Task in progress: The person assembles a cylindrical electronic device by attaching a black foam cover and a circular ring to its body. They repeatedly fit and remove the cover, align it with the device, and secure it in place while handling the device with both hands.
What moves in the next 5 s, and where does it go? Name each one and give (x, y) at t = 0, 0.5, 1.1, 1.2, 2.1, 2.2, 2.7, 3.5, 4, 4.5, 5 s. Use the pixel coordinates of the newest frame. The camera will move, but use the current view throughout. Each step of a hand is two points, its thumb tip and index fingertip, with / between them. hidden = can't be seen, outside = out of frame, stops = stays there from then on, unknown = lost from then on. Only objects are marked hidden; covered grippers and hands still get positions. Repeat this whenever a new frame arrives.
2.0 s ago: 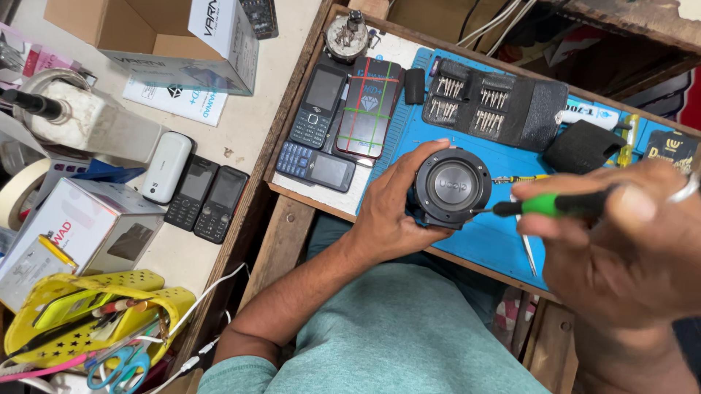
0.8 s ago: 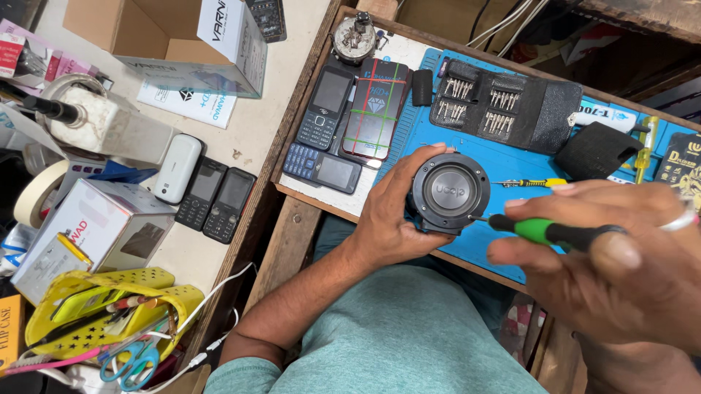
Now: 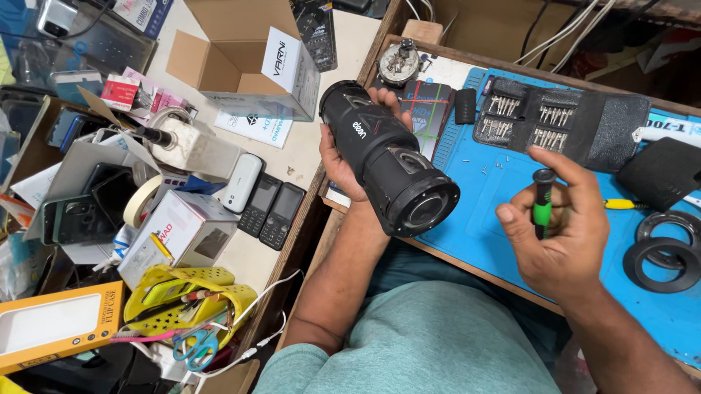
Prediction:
black cylindrical speaker: (383, 155) (399, 162) (453, 165) (444, 169) (537, 183) (536, 182) (471, 162) (409, 174) (443, 182) (457, 193) (470, 219)
green and black screwdriver: (542, 208) (514, 209) (548, 211) (537, 216) (498, 211) (493, 211) (477, 208) (601, 189) (608, 173) (580, 194) (580, 194)
black plastic ring: (662, 265) (662, 265) (662, 265) (662, 265) (662, 265) (662, 265) (662, 265) (662, 265) (662, 265) (651, 270) (694, 269)
left hand: (323, 125)/(370, 89) (329, 140)/(369, 92) (384, 153)/(403, 114) (373, 149)/(405, 113) (491, 235)/(454, 155) (492, 235)/(456, 152) (387, 144)/(416, 121) (354, 136)/(410, 117) (397, 140)/(446, 126) (451, 155)/(480, 157) (492, 220)/(518, 190)
right hand: (503, 203)/(538, 154) (443, 254)/(487, 174) (500, 224)/(555, 157) (484, 230)/(536, 167) (602, 203)/(610, 139) (604, 205)/(608, 143) (501, 235)/(572, 183) (600, 256)/(601, 223) (565, 236)/(578, 236) (620, 272)/(668, 241) (648, 268)/outside

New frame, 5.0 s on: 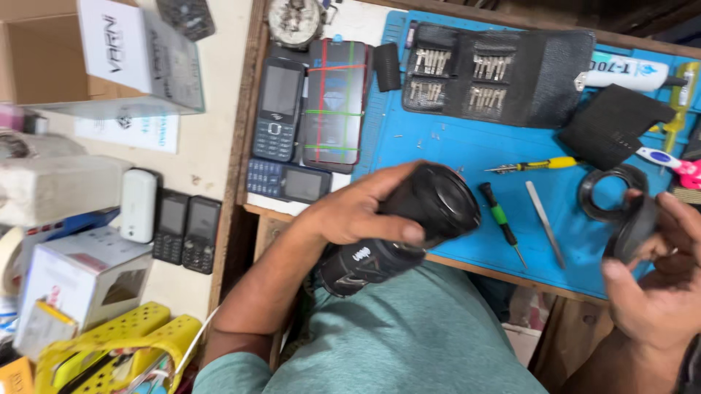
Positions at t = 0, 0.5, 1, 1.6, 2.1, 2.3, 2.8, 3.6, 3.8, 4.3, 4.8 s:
black cylindrical speaker: (396, 232) (414, 252) (419, 243) (432, 234) (436, 252) (433, 252) (429, 248) (435, 247) (432, 251) (421, 238) (412, 210)
black plastic ring: (632, 230) (480, 226) (476, 210) (535, 204) (494, 216) (492, 221) (481, 219) (483, 216) (477, 222) (570, 212) (525, 222)
left hand: (419, 238)/(448, 179) (450, 265)/(461, 212) (450, 238)/(470, 202) (457, 226)/(474, 187) (479, 269)/(471, 189) (471, 269)/(473, 191) (454, 267)/(469, 191) (472, 277)/(463, 189) (473, 279)/(462, 191) (424, 280)/(448, 188) (413, 224)/(417, 157)
right hand: (589, 253)/(648, 191) (482, 267)/(472, 195) (480, 247)/(472, 178) (542, 241)/(535, 166) (492, 256)/(479, 188) (475, 268)/(479, 188) (481, 269)/(467, 194) (505, 254)/(483, 194) (488, 254)/(478, 193) (537, 223)/(566, 188) (557, 166)/(631, 108)

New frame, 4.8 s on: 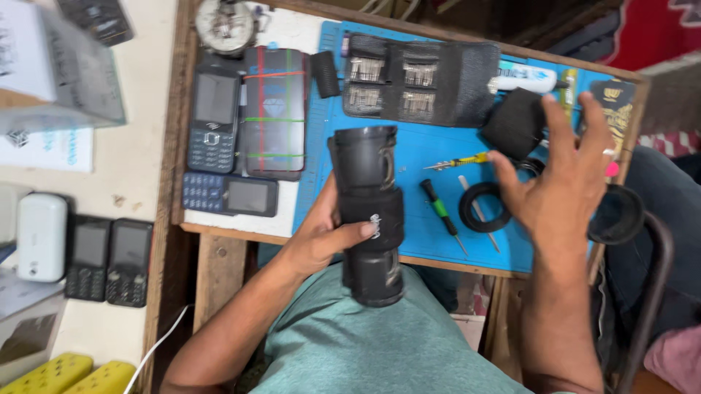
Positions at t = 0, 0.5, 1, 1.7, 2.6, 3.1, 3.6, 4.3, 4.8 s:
black cylindrical speaker: (369, 214) (374, 191) (347, 188) (358, 189) (346, 197) (324, 204) (343, 203) (348, 198) (339, 210)
curved black foam cover: (515, 123) (545, 166) (487, 181) (518, 157) (519, 159) (523, 158) (511, 171) stops
left hand: (372, 229)/(369, 162) (380, 213)/(381, 168) (332, 196)/(375, 156) (347, 199)/(367, 155) (344, 213)/(371, 162) (276, 211)/(361, 185) (315, 199)/(374, 181) (375, 249)/(369, 185) (354, 263)/(365, 184)
right hand: (495, 163)/(551, 108) (522, 199)/(552, 151) (470, 213)/(514, 160) (492, 180)/(548, 149) (493, 178)/(547, 151) (492, 178)/(529, 161) (364, 222)/(377, 186) (390, 216)/(395, 197) (381, 234)/(385, 186)

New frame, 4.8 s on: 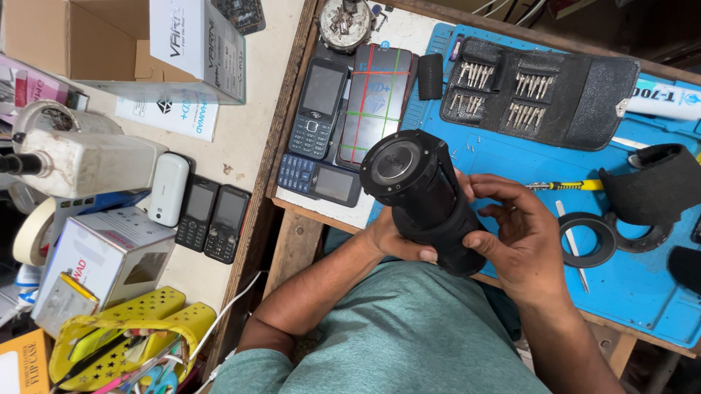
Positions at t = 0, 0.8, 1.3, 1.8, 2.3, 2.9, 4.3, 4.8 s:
black cylindrical speaker: (427, 204) (418, 205) (408, 208) (403, 195) (408, 197) (411, 198) (403, 187) (402, 176)
left hand: (433, 257)/(459, 183) (438, 255)/(445, 175) (428, 255)/(438, 175) (405, 241)/(423, 159) (414, 243)/(433, 162) (423, 245)/(439, 162) (427, 231)/(428, 156) (409, 214)/(419, 142)
right hand: (466, 235)/(478, 189) (453, 240)/(473, 218) (446, 242)/(468, 235) (413, 259)/(440, 252) (444, 227)/(460, 219) (458, 219)/(465, 215) (426, 228)/(455, 200) (419, 235)/(453, 180)

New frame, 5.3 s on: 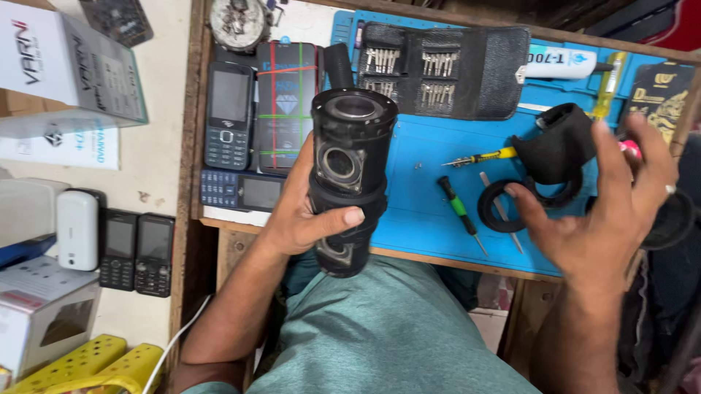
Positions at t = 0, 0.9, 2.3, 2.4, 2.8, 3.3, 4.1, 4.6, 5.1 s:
black cylindrical speaker: (349, 181) (369, 211) (372, 198) (365, 207) (364, 203) (368, 209) (367, 202) (371, 211) (379, 215)
curved black foam cover: (553, 144) (468, 203) (497, 174) (507, 175) (484, 172) (457, 167) (402, 166) (395, 184) (405, 195)
left hand: (355, 216)/(345, 133) (390, 242)/(368, 147) (366, 216)/(372, 146) (340, 217)/(380, 162) (329, 215)/(376, 168) (329, 195)/(394, 168) (326, 165)/(395, 173) (335, 178)/(399, 182) (368, 215)/(392, 182)
right hand: (514, 186)/(592, 132) (456, 227)/(504, 172) (563, 190)/(502, 140) (571, 186)/(508, 139) (538, 187)/(485, 145) (484, 183)/(490, 124) (425, 195)/(455, 85) (431, 219)/(441, 122) (442, 220)/(445, 145)

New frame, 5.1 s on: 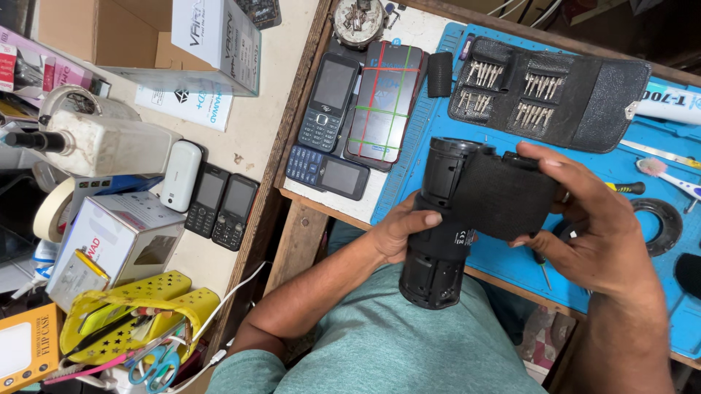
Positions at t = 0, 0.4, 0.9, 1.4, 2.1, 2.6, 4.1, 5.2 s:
black cylindrical speaker: (446, 222) (451, 212) (468, 203) (476, 196) (464, 184) (480, 197) (504, 200) (479, 238)
curved black foam cover: (505, 196) (532, 198) (556, 227) (571, 214) (608, 194) (624, 174) (653, 171) (646, 208)
left hand: (437, 218)/(463, 194) (452, 227)/(465, 179) (467, 264)/(459, 171) (476, 255)/(459, 158) (485, 230)/(457, 141) (488, 227)/(474, 131) (497, 243)/(505, 163) (500, 265)/(496, 201)
right hand: (514, 237)/(541, 164) (528, 228)/(582, 159) (559, 281)/(612, 192) (592, 257)/(599, 174) (651, 235)/(613, 180) (692, 211)/(645, 142) outside/(680, 150) (643, 235)/(673, 213)

